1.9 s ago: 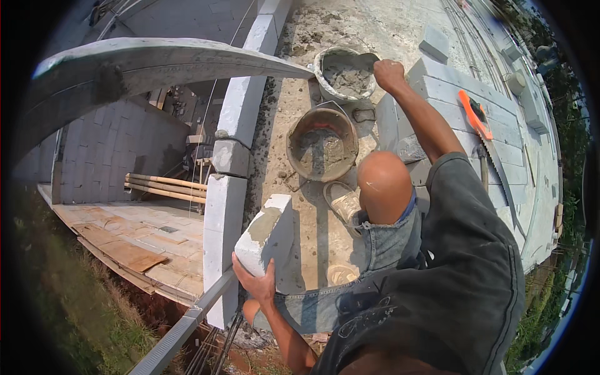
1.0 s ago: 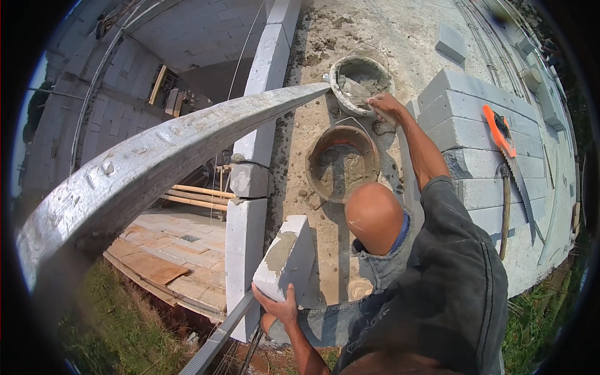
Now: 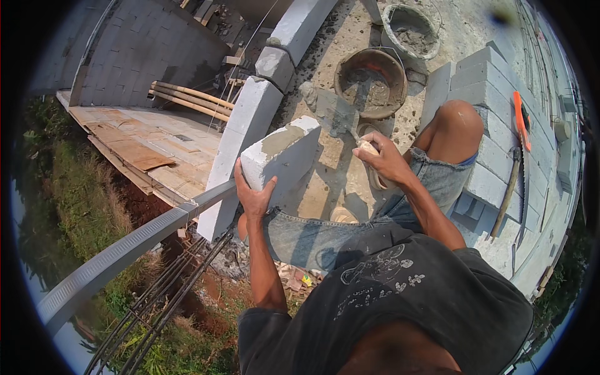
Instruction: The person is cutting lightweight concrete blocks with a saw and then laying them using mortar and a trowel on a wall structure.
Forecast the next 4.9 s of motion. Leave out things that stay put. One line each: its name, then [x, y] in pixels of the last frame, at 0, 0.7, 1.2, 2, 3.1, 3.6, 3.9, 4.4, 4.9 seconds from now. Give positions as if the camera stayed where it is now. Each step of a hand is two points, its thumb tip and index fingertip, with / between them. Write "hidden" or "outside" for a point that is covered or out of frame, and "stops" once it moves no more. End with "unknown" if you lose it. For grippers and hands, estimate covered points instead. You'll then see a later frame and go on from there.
wooden-handled trowel: [345, 127] [343, 135] [321, 144] [329, 141] [307, 168] [334, 135] [353, 135] [312, 156] [304, 154]
left hand: [274, 179]/[238, 158] [273, 180]/[237, 161] [283, 175]/[249, 150] [280, 174]/[244, 153] [280, 184]/[244, 164] [277, 183]/[241, 166] [277, 181]/[241, 164] [284, 181]/[247, 162] [283, 179]/[247, 159]
right hand: [361, 155]/[365, 146] [355, 167]/[361, 151] [340, 180]/[342, 159] [342, 169]/[348, 154] [338, 198]/[339, 175] [349, 168]/[354, 149] [360, 169]/[367, 153] [335, 192]/[339, 168] [333, 201]/[335, 179]

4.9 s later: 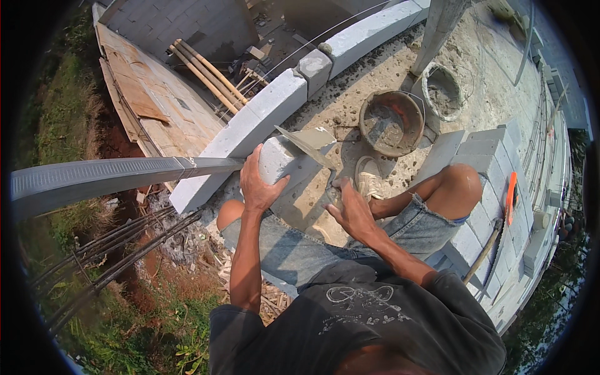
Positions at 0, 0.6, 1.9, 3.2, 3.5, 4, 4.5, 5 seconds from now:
white lightweight concrete block: [295, 162] [297, 163] [283, 154] [301, 171] [298, 168] [297, 160] [309, 160] [301, 174]
wooden-handled trowel: [321, 159] [320, 171] [298, 163] [328, 150] [357, 149] [354, 228] [459, 98] [452, 114]
left hand: [285, 177]/[260, 143] [287, 171]/[261, 137] [262, 149]/[250, 133] [295, 185]/[274, 154] [289, 180]/[264, 151] [283, 176]/[259, 149] [294, 181]/[275, 145] [313, 186]/[294, 155]
right hand: [331, 214]/[342, 194] [339, 222]/[349, 203] [321, 173]/[305, 180] [351, 161]/[349, 151] [360, 161]/[359, 166] [380, 222]/[373, 240] [480, 103]/[478, 96] [316, 172]/[274, 160]

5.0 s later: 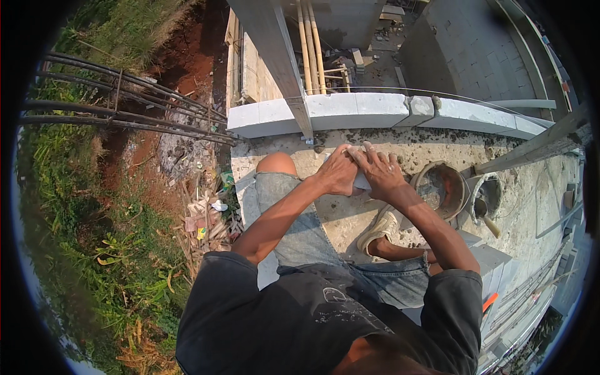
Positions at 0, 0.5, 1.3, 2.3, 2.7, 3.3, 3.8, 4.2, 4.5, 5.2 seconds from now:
white lightweight concrete block: [360, 176] [388, 172] [442, 170] [328, 22] [297, 60] [270, 90] [265, 97] [265, 97] [264, 95] [267, 100]
left hand: [361, 193]/[364, 159] [300, 154]/[291, 132] [369, 41]/[379, 21] [292, 40]/outside [264, 74]/[272, 37] [253, 98]/[267, 62] [254, 101]/[270, 68] [252, 104]/[266, 68] [239, 108]/[248, 66] [234, 108]/[243, 68]
right hand: [372, 183]/[353, 150] [411, 195]/[413, 133] [475, 194]/[470, 94] [370, 44]/outside [343, 73]/[342, 30] [324, 89]/[327, 53] [312, 97]/[320, 55] [334, 108]/[309, 66] [324, 97]/[308, 65] [393, 100]/[379, 74]

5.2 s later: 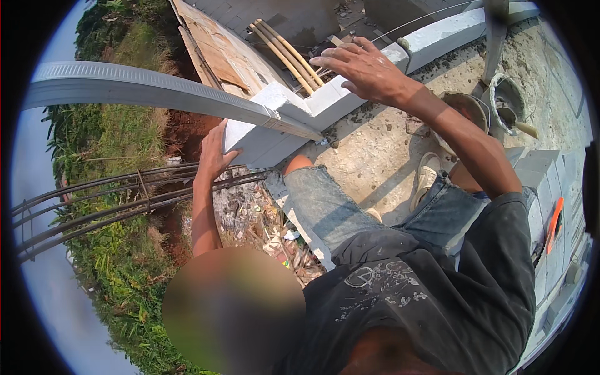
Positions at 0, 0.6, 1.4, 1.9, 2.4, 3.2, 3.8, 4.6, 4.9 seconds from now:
white lightweight concrete block: [260, 131] [275, 110] [289, 108] [280, 108] [268, 112] stops
thin white guide string: [389, 33] [389, 33] [389, 33] [389, 33] [389, 33] [362, 44] [357, 47] [364, 44] [370, 42]
left hand: [239, 151]/[226, 119] [253, 150]/[234, 113] [261, 132]/[242, 103] [261, 133]/[243, 101] [255, 145]/[232, 113] [263, 126]/[250, 112] [268, 123]/[250, 102] [229, 110]/[229, 111] [259, 68]/[253, 68]
right hand: [345, 72]/[317, 60] [393, 122]/[386, 119] [410, 162]/[394, 148] [406, 146]/[390, 136] [384, 134]/[372, 122] [303, 114]/[295, 108] [263, 109]/[268, 107] [277, 116]/[266, 98] [262, 87]/[266, 73]

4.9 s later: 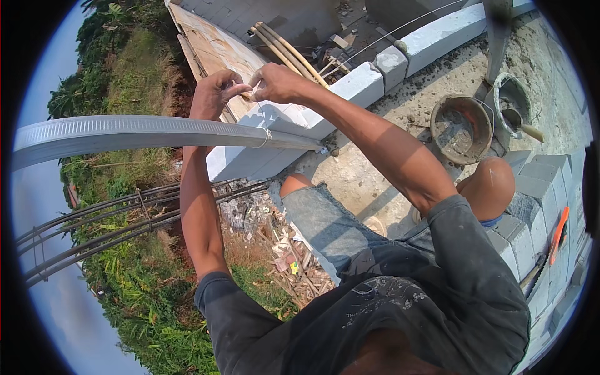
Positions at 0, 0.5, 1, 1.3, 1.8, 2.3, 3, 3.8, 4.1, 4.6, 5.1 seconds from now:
thin white guide string: [361, 52] [353, 58] [353, 58] [356, 56] [354, 57] [340, 62] [347, 59] [345, 54] [331, 51] [325, 57] [320, 60]
left hand: [248, 86]/[241, 87] [245, 161]/[256, 166] [214, 145]/[211, 143] [230, 93]/[220, 86] [198, 136]/[206, 138] [251, 157]/[252, 153] [248, 155]/[252, 151] [236, 141]/[238, 139] [236, 163]/[235, 147] [228, 163]/[242, 157] [208, 138]/[216, 143]
right hand: [252, 106]/[256, 90] [295, 196]/[283, 186] [280, 178]/[261, 164] [254, 113]/[254, 106] [300, 178]/[292, 170] [304, 250]/[291, 250] [258, 167]/[258, 163] [282, 173]/[277, 161] [260, 153]/[262, 151] [272, 152]/[269, 155] [261, 151]/[261, 139]

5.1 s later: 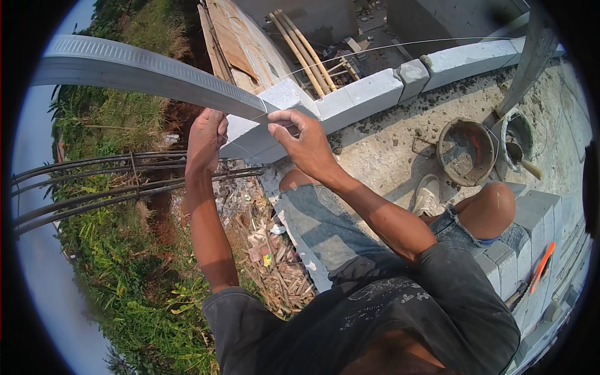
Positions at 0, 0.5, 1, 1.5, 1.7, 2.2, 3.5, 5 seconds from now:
thin white guide string: [356, 53] [368, 56] [367, 51] [338, 16] outside [353, 44] [370, 58] [373, 63]
left hand: [221, 107]/[228, 114] [230, 83]/[235, 89] [229, 88]/[234, 84] [176, 108]/[183, 104] [158, 100]/[165, 102] [210, 126]/[216, 128] [243, 148]/[241, 149] [287, 130]/[279, 110]
right hand: [278, 131]/[278, 119] [248, 89]/[256, 102] [361, 114]/[344, 124] [338, 163]/[344, 135] [261, 99]/[268, 67] [288, 154]/[290, 135] [255, 136]/[252, 132] [253, 163]/[254, 159]

